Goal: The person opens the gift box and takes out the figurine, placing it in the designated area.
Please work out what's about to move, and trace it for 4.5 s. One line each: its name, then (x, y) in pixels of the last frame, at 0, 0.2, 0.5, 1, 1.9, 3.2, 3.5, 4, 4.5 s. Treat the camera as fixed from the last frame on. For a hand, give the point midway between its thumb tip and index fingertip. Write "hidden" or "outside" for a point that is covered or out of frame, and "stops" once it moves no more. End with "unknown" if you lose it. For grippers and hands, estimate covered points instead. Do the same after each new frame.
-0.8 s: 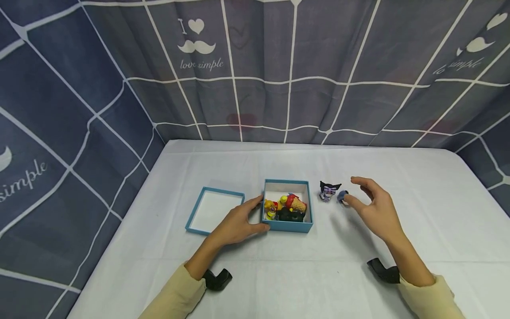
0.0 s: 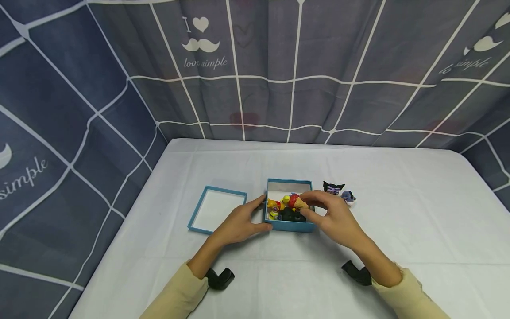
yellow, white and red figurine: (273, 213) (273, 213) (273, 213) (273, 213) (272, 213) (272, 212) (273, 211) (274, 208) (278, 201)
right hand: (299, 206) (292, 208) (283, 209) (277, 208) (271, 210) (270, 209) (271, 206) (274, 200) (280, 196)

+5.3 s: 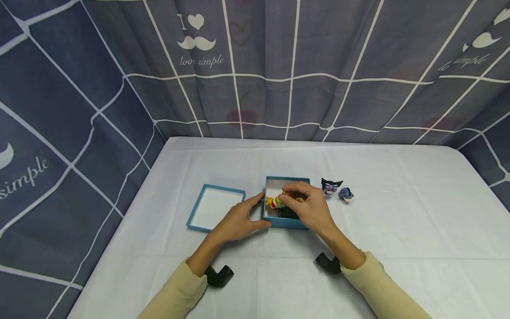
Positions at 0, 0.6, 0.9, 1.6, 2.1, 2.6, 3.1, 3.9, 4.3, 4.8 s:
yellow, white and red figurine: (279, 201) (286, 197) (294, 195) (322, 197) (346, 201) (367, 200) (366, 200) (362, 199) stops
right hand: (279, 195) (286, 193) (298, 189) (327, 190) (352, 194) (375, 192) (374, 190) (368, 190) stops

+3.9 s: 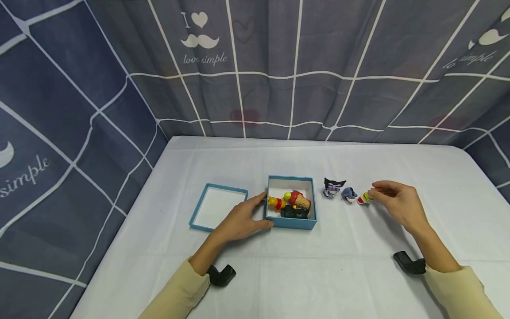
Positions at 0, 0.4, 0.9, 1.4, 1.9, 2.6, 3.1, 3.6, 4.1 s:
right hand: (372, 190) (372, 189) (373, 188) (365, 186) (329, 199) (289, 207) (275, 202) (269, 202) (268, 202)

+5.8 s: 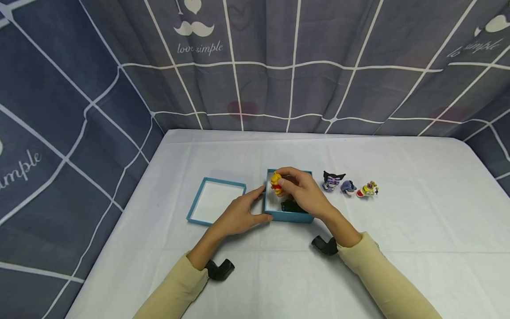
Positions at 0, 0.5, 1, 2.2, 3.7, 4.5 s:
yellow bear figurine with red shirt: (277, 184) (281, 183) (283, 183) (281, 181) (315, 190) (331, 199)
right hand: (275, 178) (279, 172) (275, 182) (276, 181) (311, 192) (328, 199)

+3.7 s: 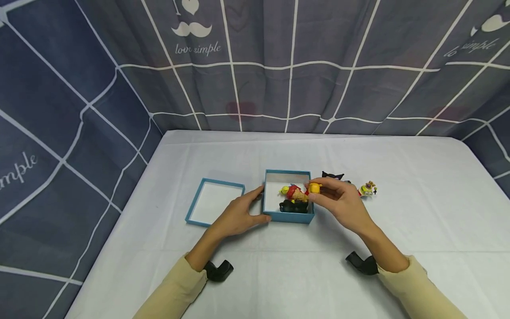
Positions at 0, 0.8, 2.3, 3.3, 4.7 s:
yellow bear figurine with red shirt: (313, 190) (330, 199) (329, 233) (329, 232) (329, 223)
right hand: (309, 192) (326, 199) (328, 217) (326, 231) (324, 226)

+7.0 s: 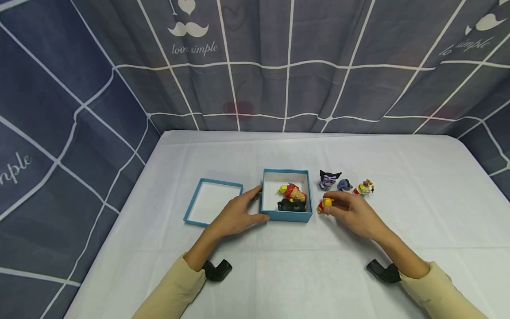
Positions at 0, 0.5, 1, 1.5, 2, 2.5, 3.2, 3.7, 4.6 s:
black figurine: (292, 205) (292, 205) (292, 205) (292, 205) (283, 203) (284, 200) (281, 196) stops
right hand: (324, 204) (323, 199) (306, 201) (280, 201) (276, 206) (275, 199) (272, 196) (270, 200) (272, 207)

